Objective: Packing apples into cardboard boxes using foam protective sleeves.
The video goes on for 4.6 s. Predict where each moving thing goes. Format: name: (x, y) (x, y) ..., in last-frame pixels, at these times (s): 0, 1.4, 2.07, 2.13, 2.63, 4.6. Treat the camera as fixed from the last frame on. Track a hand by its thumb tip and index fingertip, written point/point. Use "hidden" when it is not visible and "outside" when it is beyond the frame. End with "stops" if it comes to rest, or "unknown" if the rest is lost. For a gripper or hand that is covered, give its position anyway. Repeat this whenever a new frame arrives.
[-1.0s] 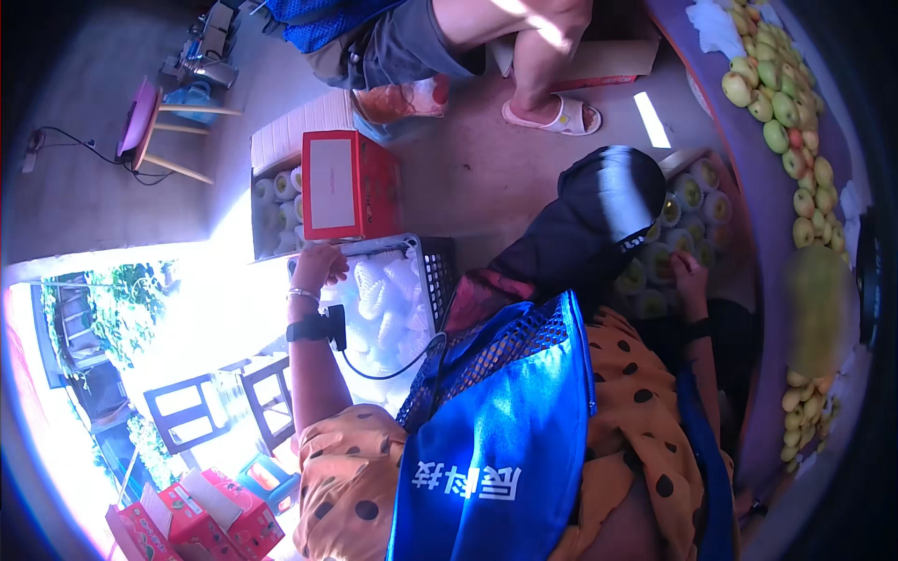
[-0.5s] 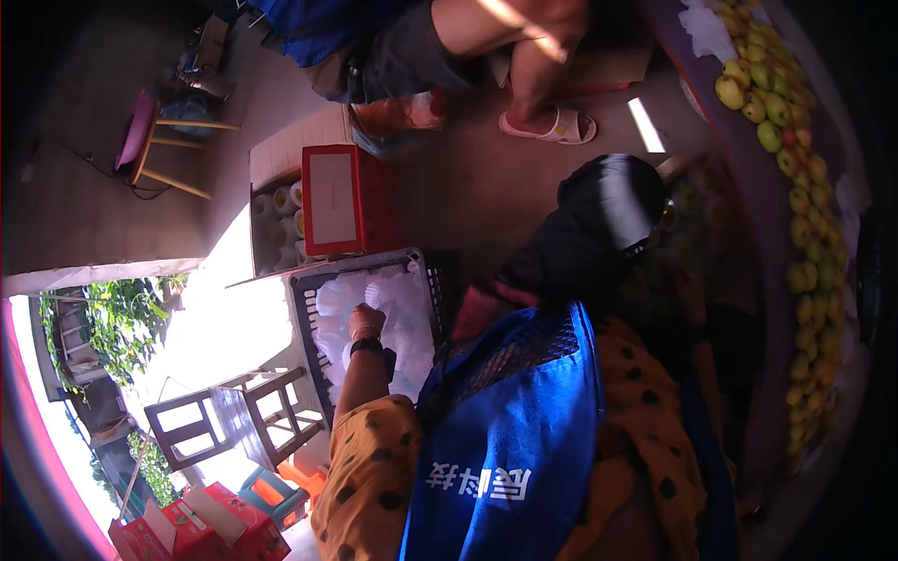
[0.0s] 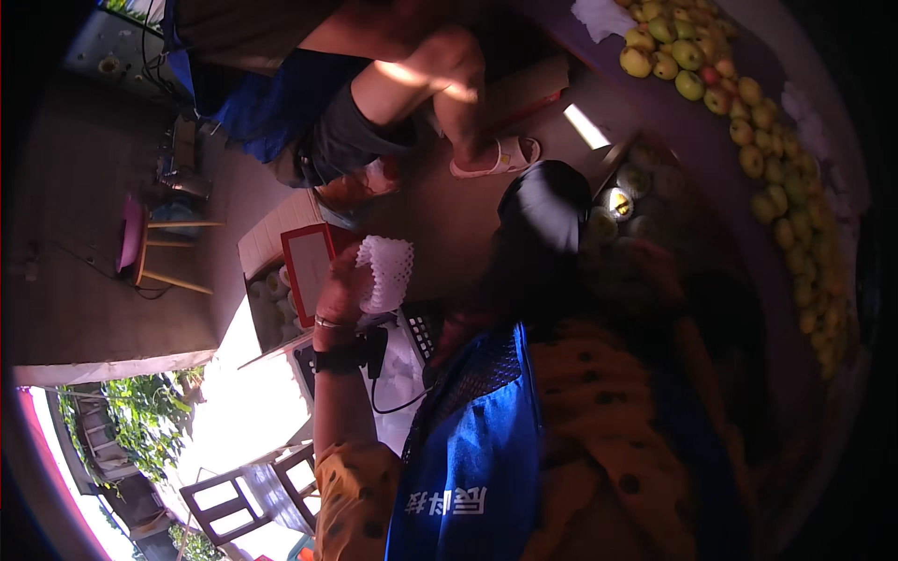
red cardboard apple box: (299, 272) (299, 272) (290, 281) (290, 284) (274, 281) (302, 288)
left hand: (378, 274)/(384, 252) (330, 238)/(305, 229) (313, 212)/(290, 232) (312, 216)/(289, 236) (306, 228)/(266, 251) (368, 246)/(344, 251)
right hand: (630, 251)/(629, 244) (640, 252)/(633, 249) (666, 271)/(660, 275) (668, 273)/(662, 278) (664, 285)/(662, 277) (651, 272)/(650, 267)

